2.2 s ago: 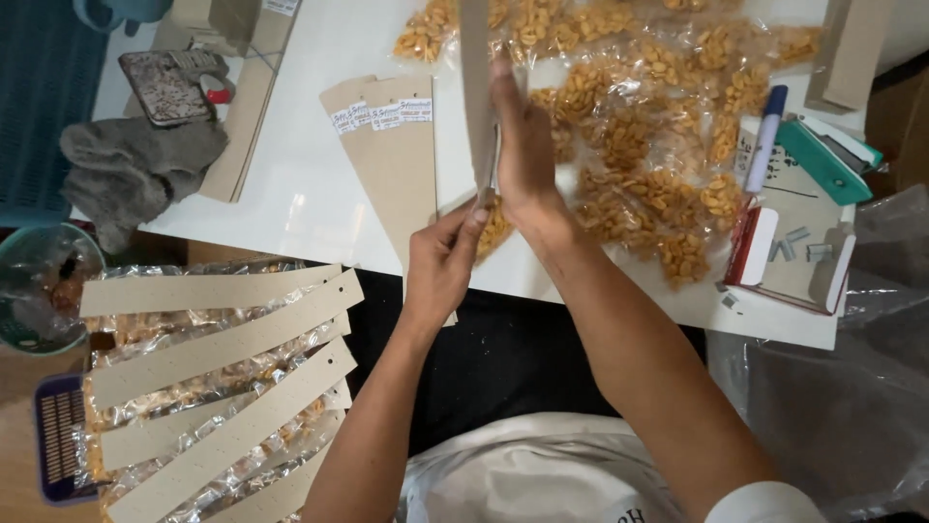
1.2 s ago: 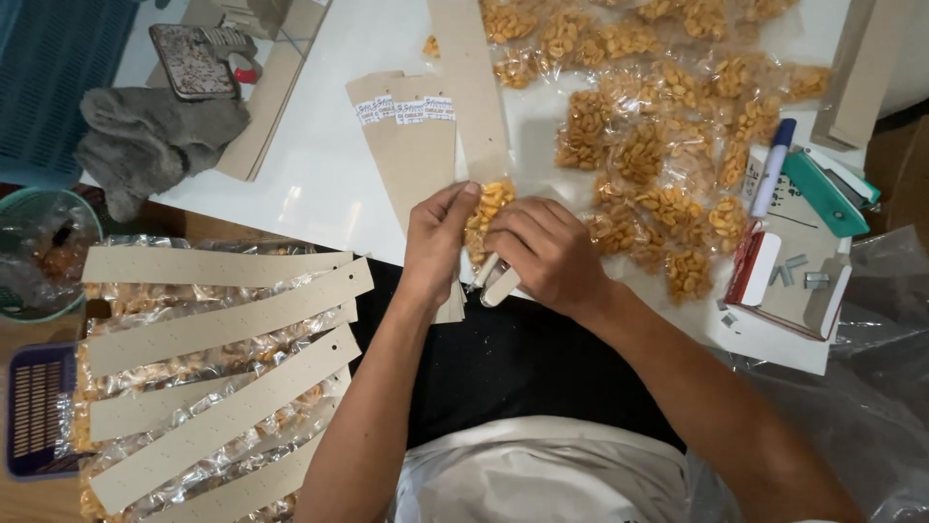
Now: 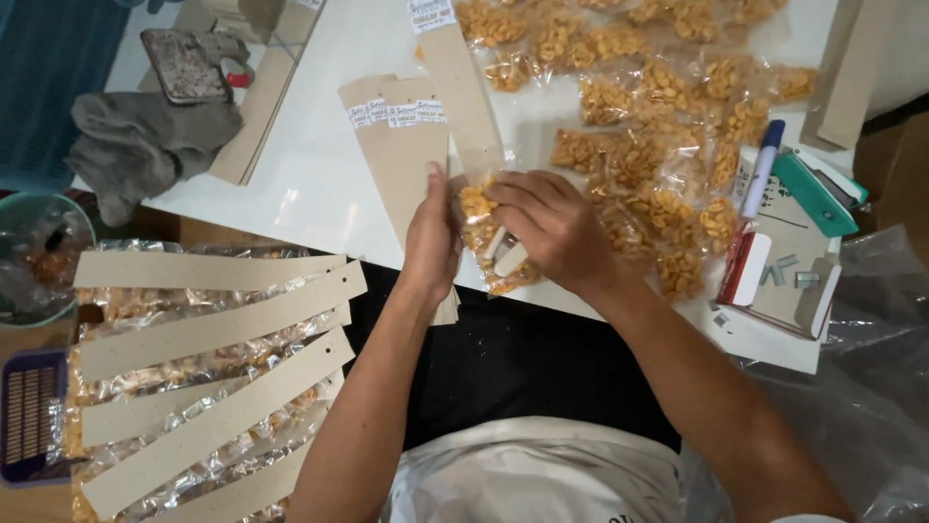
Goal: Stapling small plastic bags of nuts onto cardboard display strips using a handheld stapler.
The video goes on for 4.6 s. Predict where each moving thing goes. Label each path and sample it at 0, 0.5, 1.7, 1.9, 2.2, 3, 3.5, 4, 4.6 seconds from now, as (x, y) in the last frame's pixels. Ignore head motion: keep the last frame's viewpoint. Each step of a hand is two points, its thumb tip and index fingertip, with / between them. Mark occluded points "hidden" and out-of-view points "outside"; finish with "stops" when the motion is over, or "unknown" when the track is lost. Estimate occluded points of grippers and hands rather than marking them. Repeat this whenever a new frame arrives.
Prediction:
beige handheld stapler: (507, 253) (527, 138) (538, 205) (550, 196) (552, 195) (560, 194) (560, 200) (530, 263) (548, 189)
labelled cardboard display strip: (469, 116) (483, 120) (479, 125) (484, 120) (500, 130) (533, 143) (544, 152) (480, 147) (488, 155)
small plastic bag of nuts: (482, 240) (504, 254) (502, 262) (495, 262) (494, 274) (500, 282) (504, 283) (481, 265) hidden
small plastic bag of nuts: (478, 199) (505, 217) (500, 226) (501, 226) (509, 237) (519, 247) (522, 248) (490, 217) (497, 231)
left hand: (448, 173)/(484, 189) (476, 199)/(475, 238) (487, 189)/(500, 167) (487, 189)/(501, 169) (502, 191)/(512, 177) (513, 208)/(524, 197) (523, 211)/(536, 199) (485, 191)/(491, 185) (491, 200)/(500, 177)
right hand: (492, 209)/(498, 215) (534, 86)/(499, 131) (516, 216)/(543, 200) (537, 213)/(551, 179) (560, 206)/(558, 179) (567, 173)/(563, 179) (569, 173)/(562, 190) (520, 281)/(510, 265) (505, 208)/(538, 164)

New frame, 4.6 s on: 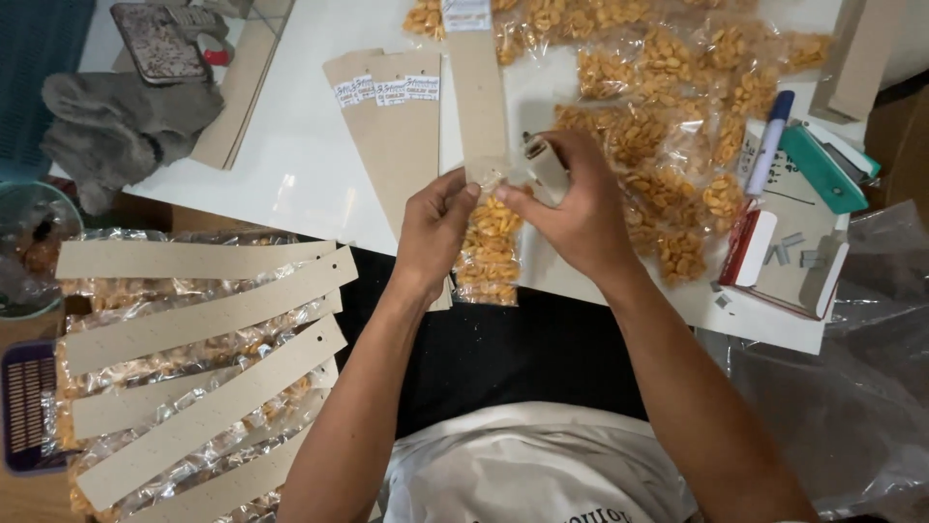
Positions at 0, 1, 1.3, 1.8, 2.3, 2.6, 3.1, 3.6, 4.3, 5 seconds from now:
beige handheld stapler: (546, 167) (545, 146) (534, 122) (550, 97) (500, 234) (518, 211) (544, 79) (485, 240) (545, 113) (564, 313)
labelled cardboard display strip: (482, 131) (486, 120) (490, 121) (462, 111) (467, 105) (470, 114) (501, 127) (475, 113) (524, 130) (496, 151)
small plastic bag of nuts: (492, 212) (493, 219) (504, 207) (498, 193) hidden hidden hidden hidden hidden hidden
small plastic bag of nuts: hidden hidden hidden hidden (472, 170) (479, 184) (509, 197) hidden hidden hidden
small plastic bag of nuts: (576, 121) (576, 121) (576, 121) (576, 121) (576, 121) (576, 121) (530, 141) (474, 164) (525, 201) (504, 166)
left hand: (486, 179)/(495, 155) (480, 184)/(491, 186) (482, 178)/(466, 224) (475, 165)/(469, 159) (442, 132)/(470, 136) (458, 147)/(478, 168) (490, 170)/(499, 162) (452, 138)/(477, 143) (506, 176)/(520, 175) (488, 137)/(476, 126)
right hand: (501, 188)/(535, 140) (501, 164)/(514, 141) (553, 61)/(542, 110) (545, 113)/(557, 76) (502, 184)/(501, 186) (498, 185)/(505, 175) (510, 96)/(522, 109) (475, 190)/(481, 191) (561, 37)/(525, 111) (579, 311)/(548, 273)

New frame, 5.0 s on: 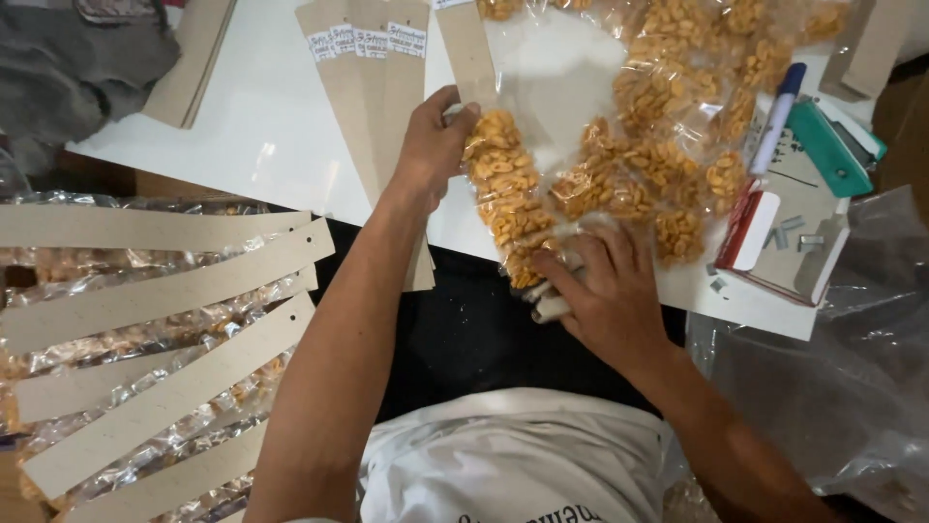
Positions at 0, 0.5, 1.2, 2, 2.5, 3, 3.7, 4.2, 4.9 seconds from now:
beige handheld stapler: (553, 295) (505, 239) (651, 164) (637, 19) (703, 133) (608, 38) (605, 10) (642, 35) (564, 123)
labelled cardboard display strip: (485, 116) (478, 96) (489, 106) (544, 109) (469, 80) (506, 81) (535, 99) (495, 89) (510, 117)
small plastic bag of nuts: hidden hidden hidden hidden hidden (534, 120) (548, 140) (507, 107) hidden
left hand: (476, 100)/(464, 88) (484, 104)/(471, 88) (480, 91)/(475, 88) (538, 119)/(550, 125) (467, 75)/(486, 84) (489, 76)/(494, 67) (545, 112)/(535, 117) (479, 53)/(469, 59) (491, 53)/(511, 60)
right hand: (569, 293)/(539, 252) (489, 256)/(519, 221) (640, 144)/(646, 131) outside/(583, 13) (701, 164)/(699, 94) (570, 75)/(581, 48) outside (669, 19)/(668, 3) (518, 123)/(549, 76)

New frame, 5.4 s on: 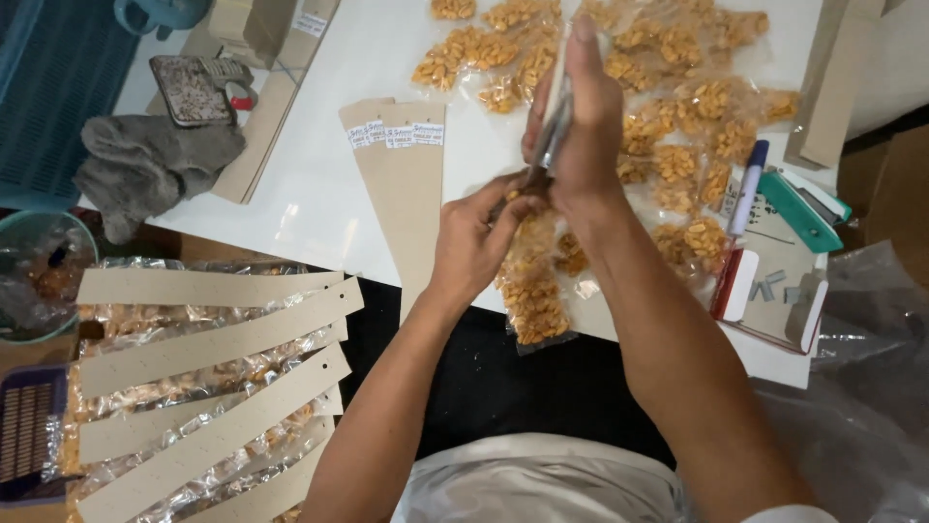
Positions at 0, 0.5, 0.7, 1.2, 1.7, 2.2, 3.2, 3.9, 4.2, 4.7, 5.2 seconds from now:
beige handheld stapler: (556, 109) hidden hidden hidden (345, 366) (375, 292) outside (452, 69) (495, 168) (592, 278) (516, 332)
labelled cardboard display strip: (540, 189) (593, 207) (609, 182) (232, 153) (221, 422) (233, 398) stops
labelled cardboard display strip: (421, 196) (421, 196) (421, 196) (421, 196) (421, 196) (421, 196) (421, 196) (421, 196) (421, 196) (421, 196) (411, 222)
left hand: (531, 200)/(536, 177) (516, 248)/(544, 234) (390, 246)/(432, 225) (484, 267)/(491, 260) (511, 269)/(519, 260) (511, 298)/(514, 287) (452, 173)/(429, 144) (444, 180)/(430, 150) (439, 188)/(428, 156) (456, 288)/(442, 250) (442, 319)/(406, 273)
right hand: (585, 40)/(536, 107) (636, 133)/(620, 88) (630, 97)/(610, 70) (470, 127)/(454, 111) (338, 346)/(317, 364) (392, 289)/(357, 262) (479, 9)/outside (459, 90)/(436, 48) (513, 174)/(469, 149) (592, 276)/(580, 250) (521, 318)/(519, 313)

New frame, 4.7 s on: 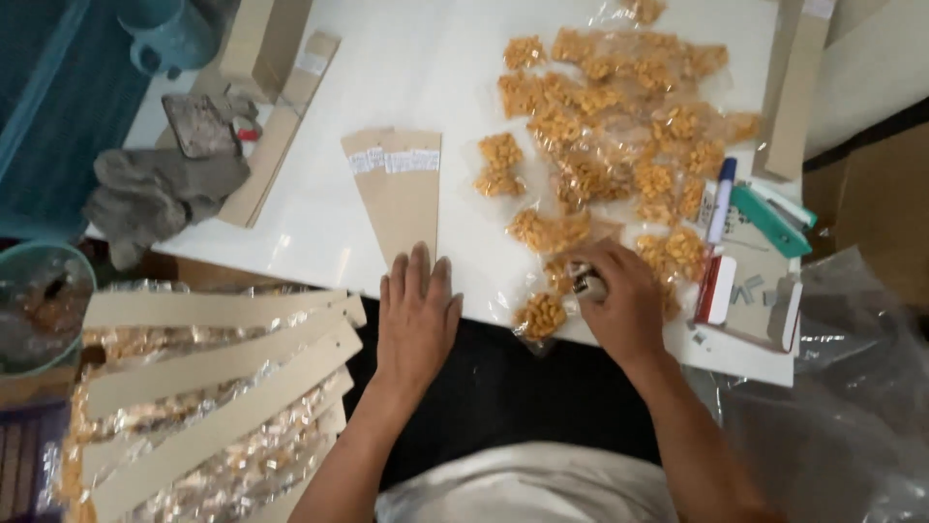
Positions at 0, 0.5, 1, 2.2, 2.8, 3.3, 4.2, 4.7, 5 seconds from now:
beige handheld stapler: (586, 282) (516, 337) (613, 249) (513, 262) (561, 228) (480, 193) (565, 232) (485, 188) (457, 204)
labelled cardboard display strip: (420, 218) (409, 236) (417, 238) (455, 152) (428, 158) (442, 155) (406, 156) (401, 154) (426, 149)
small plastic bag of nuts: (540, 314) (540, 314) (540, 314) (476, 304) (459, 279) (459, 269) (446, 274) hidden hidden
small plastic bag of nuts: hidden hidden hidden (515, 306) (515, 306) (515, 306) (501, 304) (447, 263) (462, 274)
left hand: (458, 296)/(444, 260) (445, 326)/(410, 283) (433, 322)/(390, 277) (453, 245)/(474, 245) (437, 252)/(445, 234) (440, 260)/(427, 227) (432, 250)/(441, 244) (432, 236)/(454, 263) (451, 258)/(464, 257)
right hand: (585, 281)/(573, 256) (521, 324)/(519, 319) (576, 254)/(611, 249) (505, 274)/(501, 252) (511, 220)/(518, 211) (488, 149)/(455, 162) (495, 253)/(502, 249) (446, 193)/(462, 198) (459, 167)/(472, 161)

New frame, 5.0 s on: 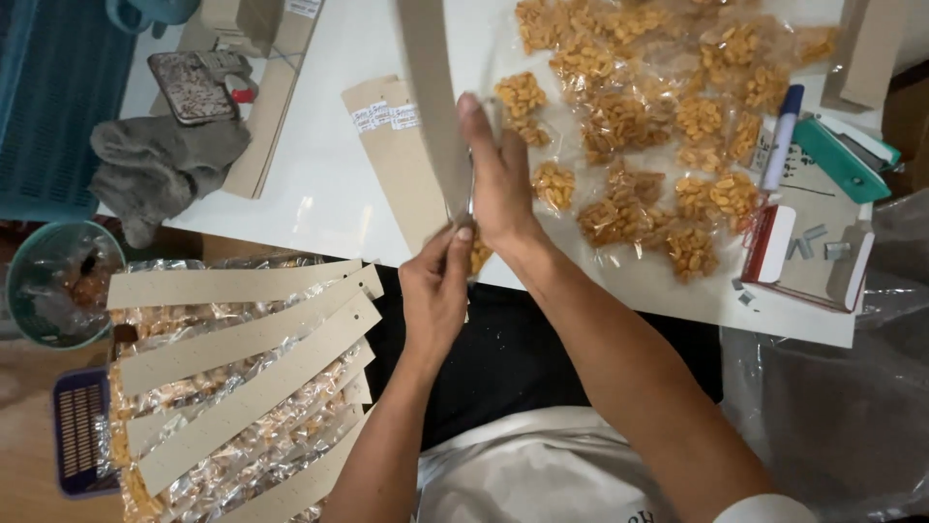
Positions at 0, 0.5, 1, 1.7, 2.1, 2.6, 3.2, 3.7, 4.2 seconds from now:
beige handheld stapler: (470, 167) (563, 140) (499, 137) (484, 137) (493, 154) (516, 162) (517, 144) (578, 191) (568, 201)
labelled cardboard display strip: (436, 102) (373, 141) (412, 118) (376, 130) (372, 142) (430, 112) (486, 107) (479, 123) (503, 125)
small plastic bag of nuts: (478, 253) (449, 249) hidden hidden hidden hidden hidden hidden hidden
small plastic bag of nuts: (531, 132) (500, 183) (473, 232) (461, 233) (460, 231) hidden hidden hidden hidden
small plastic bag of nuts: (520, 94) (520, 94) (520, 94) (520, 94) (511, 100) (473, 234) (511, 237) (522, 219) hidden
left hand: (467, 229)/(481, 227) (423, 213)/(415, 209) (443, 201)/(473, 220) (423, 208)/(439, 198) (421, 199)/(412, 197) (428, 186)/(446, 190) (501, 216)/(516, 207) (489, 191)/(491, 190) (507, 195)/(525, 209)
right hand: (469, 125)/(486, 113) (518, 176)/(514, 167) (464, 149)/(485, 154) (487, 132)/(495, 119) (515, 151)/(508, 134) (497, 186)/(506, 174) (522, 84)/(495, 128) (587, 163)/(577, 158) (535, 190)/(559, 189)

